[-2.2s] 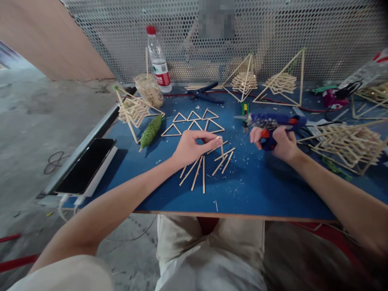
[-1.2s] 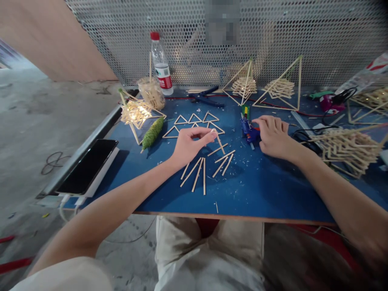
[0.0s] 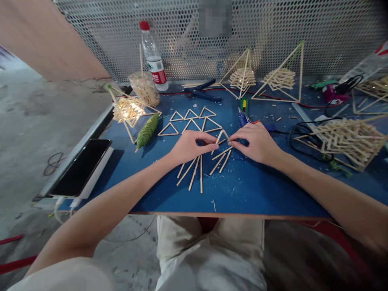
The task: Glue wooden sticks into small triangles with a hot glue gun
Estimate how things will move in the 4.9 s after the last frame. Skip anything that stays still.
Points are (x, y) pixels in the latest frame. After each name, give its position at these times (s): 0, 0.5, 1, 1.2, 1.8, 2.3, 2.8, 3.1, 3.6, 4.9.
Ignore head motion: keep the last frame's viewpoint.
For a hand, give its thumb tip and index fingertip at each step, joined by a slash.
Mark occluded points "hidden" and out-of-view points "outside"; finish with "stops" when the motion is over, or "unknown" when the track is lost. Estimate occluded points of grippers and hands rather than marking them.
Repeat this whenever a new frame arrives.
left hand: (220, 147)/(218, 145) (220, 147)/(218, 148) (220, 147)/(218, 148) (220, 147)/(218, 148) (219, 148)/(218, 148) (219, 146)/(217, 147) (219, 145)/(216, 148) (219, 146)/(216, 149) (219, 146)/(217, 150) (206, 147)/(206, 148)
right hand: (229, 142)/(229, 144) (227, 141)/(225, 143) (227, 140)/(225, 143) (227, 140)/(225, 143) (228, 141)/(226, 143) (229, 142)/(227, 142) (240, 133)/(228, 136) (233, 141)/(225, 138) (228, 142)/(223, 142) (231, 136)/(230, 137)

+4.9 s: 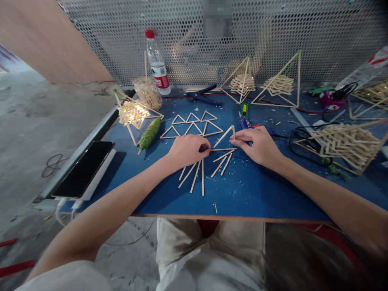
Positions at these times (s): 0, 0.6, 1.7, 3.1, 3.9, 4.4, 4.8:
right hand: (232, 139)/(231, 140) (233, 140)/(233, 141) (230, 141)/(230, 141) (233, 145)/(235, 147) stops

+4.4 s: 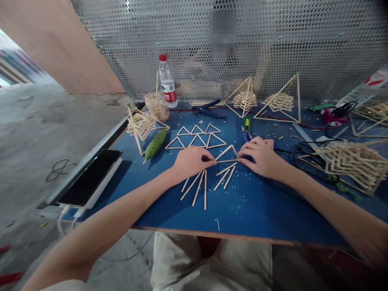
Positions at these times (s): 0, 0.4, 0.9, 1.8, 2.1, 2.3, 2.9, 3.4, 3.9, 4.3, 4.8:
left hand: (215, 161)/(213, 163) (216, 162)/(213, 163) (216, 162)/(212, 163) (216, 162)/(212, 163) (216, 162)/(213, 163) (216, 162)/(213, 163) (216, 162)/(212, 163) (216, 157)/(212, 159) (220, 159)/(216, 157) (227, 155)/(225, 157) (232, 155)/(227, 155)
right hand: (237, 158)/(238, 160) (237, 158)/(237, 161) (237, 158)/(237, 161) (236, 156)/(240, 159) (236, 156)/(240, 160) (236, 156)/(240, 160) (237, 157)/(239, 161) (235, 154)/(235, 156) (234, 158)/(236, 161) (230, 160)/(231, 163) (234, 161)/(223, 143)

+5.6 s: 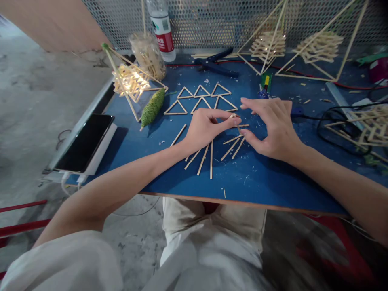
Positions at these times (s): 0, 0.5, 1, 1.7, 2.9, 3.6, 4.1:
right hand: (243, 129)/(237, 97) (257, 115)/(250, 88) (243, 121)/(239, 80) (242, 129)/(233, 93) (247, 126)/(247, 80) (239, 129)/(241, 83) (245, 116)/(250, 82)

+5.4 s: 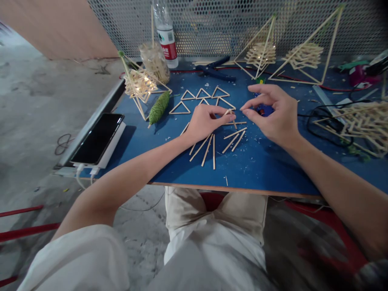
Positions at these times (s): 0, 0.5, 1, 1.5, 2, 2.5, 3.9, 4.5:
left hand: (236, 115)/(233, 117) (236, 115)/(234, 117) (236, 114)/(234, 117) (235, 114)/(232, 119) (237, 115)/(232, 119) (239, 117)/(232, 122) (244, 112)/(230, 122) (242, 114)/(231, 120)
right hand: (241, 110)/(245, 88) (247, 105)/(249, 89) (240, 121)/(241, 82) (238, 123)/(227, 97) (238, 125)/(233, 93) (239, 123)/(235, 93) (259, 118)/(245, 71) (255, 119)/(237, 89)

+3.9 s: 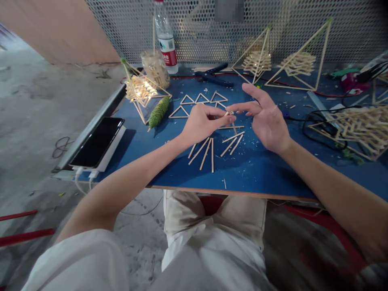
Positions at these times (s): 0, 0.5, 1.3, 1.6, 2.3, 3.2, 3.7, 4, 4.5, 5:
V-shaped pair of glued wooden sticks: (231, 119) (231, 121) (230, 122) (224, 116) (227, 119) (224, 112) (229, 116) (232, 117) (226, 86) (219, 78)
single wooden stick: (232, 128) (232, 128) (232, 128) (232, 128) (232, 128) (232, 128) (232, 128) (232, 128) (229, 128) (234, 116)
left hand: (241, 117)/(228, 126) (239, 119)/(229, 125) (239, 121)/(228, 128) (232, 115)/(225, 121) (231, 118)/(227, 123) (235, 107)/(230, 115) (230, 107)/(226, 109) (229, 114)/(227, 114) (212, 93)/(214, 94) (205, 86)/(212, 90)
right hand: (256, 123)/(242, 79) (251, 124)/(234, 96) unknown

